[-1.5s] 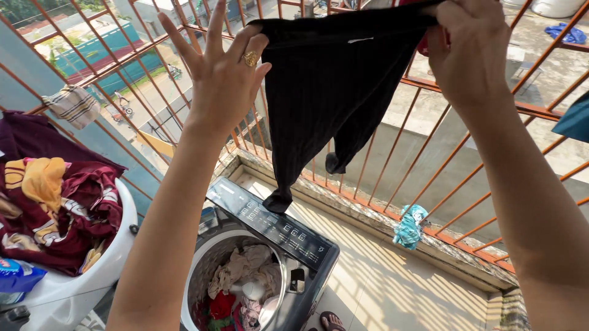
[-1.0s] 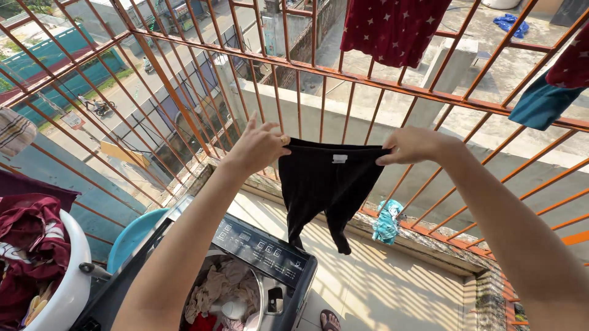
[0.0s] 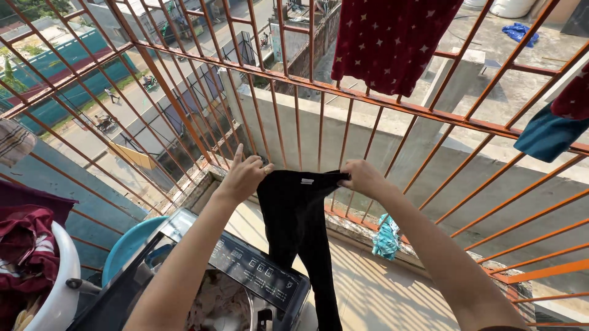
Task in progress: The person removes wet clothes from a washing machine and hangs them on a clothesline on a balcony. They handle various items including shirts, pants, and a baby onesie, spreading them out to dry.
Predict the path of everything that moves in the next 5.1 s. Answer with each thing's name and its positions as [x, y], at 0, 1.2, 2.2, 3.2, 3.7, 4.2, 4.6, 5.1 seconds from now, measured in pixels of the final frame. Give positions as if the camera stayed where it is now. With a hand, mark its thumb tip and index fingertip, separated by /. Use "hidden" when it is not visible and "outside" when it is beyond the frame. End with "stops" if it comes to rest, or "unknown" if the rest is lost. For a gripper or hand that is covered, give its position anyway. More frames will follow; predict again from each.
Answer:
black leggings: [297, 216] [308, 201] [345, 28] [369, 173] outside hidden hidden hidden
left hand: [261, 173]/[268, 167] [274, 176]/[271, 169] [245, 47]/[244, 34] [303, 44]/[290, 45] outside unknown
right hand: [340, 188]/[341, 181] [361, 165]/[363, 156] [452, 32]/[444, 16] [504, 89]/[495, 92] unknown

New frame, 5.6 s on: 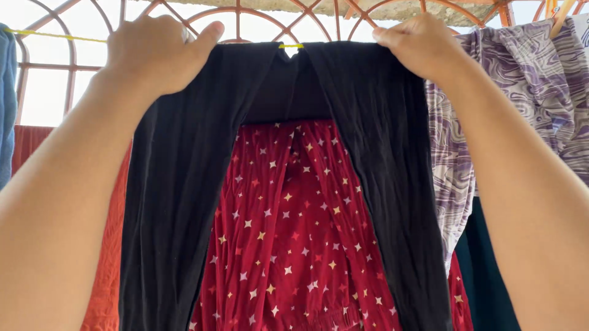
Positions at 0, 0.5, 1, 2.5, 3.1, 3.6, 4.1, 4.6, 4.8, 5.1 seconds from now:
black leggings: [285, 101] [295, 91] [278, 132] [277, 135] [281, 164] [299, 146] [289, 166] stops
left hand: [215, 26]/[179, 56] outside outside [154, 39]/[127, 46] outside/[127, 28] [264, 21]/outside [251, 142]/[248, 74] outside outside outside
right hand: [377, 32]/[384, 44] outside outside/[434, 18] [262, 5]/[293, 26] outside/[298, 2] [420, 18]/[439, 1] [374, 31]/[393, 0] [40, 136]/[34, 99] outside outside

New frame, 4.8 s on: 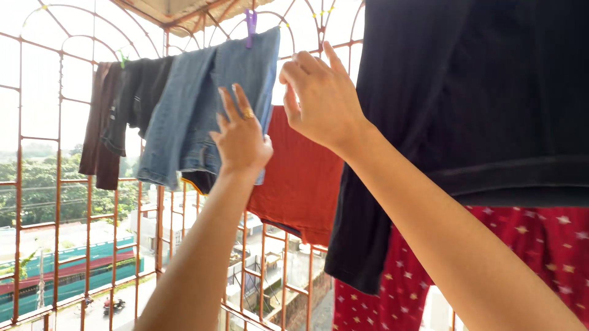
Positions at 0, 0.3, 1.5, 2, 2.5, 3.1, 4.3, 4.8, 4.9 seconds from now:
black leggings: [479, 120] [479, 120] [479, 120] [479, 120] [439, 112] [445, 127] outside stops
purple clothespin: [250, 28] [246, 47] outside outside outside outside hidden hidden hidden
left hand: [268, 137]/[233, 86] [255, 151]/[256, 119] [252, 149]/[246, 127] [465, 33]/outside outside outside [418, 56]/outside [459, 174]/[470, 109] [422, 248]/[430, 188]
right hand: [291, 90]/[288, 83] [261, 58]/[259, 49] outside outside outside outside [548, 127]/[558, 70] [480, 228]/[495, 167] [442, 280]/[447, 219]

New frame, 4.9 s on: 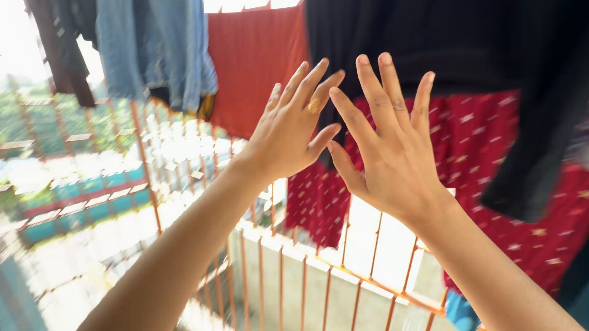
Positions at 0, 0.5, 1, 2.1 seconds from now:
left hand: [334, 128]/[338, 70] outside outside outside
right hand: [333, 144]/[336, 90] [143, 287]/[129, 260] outside outside

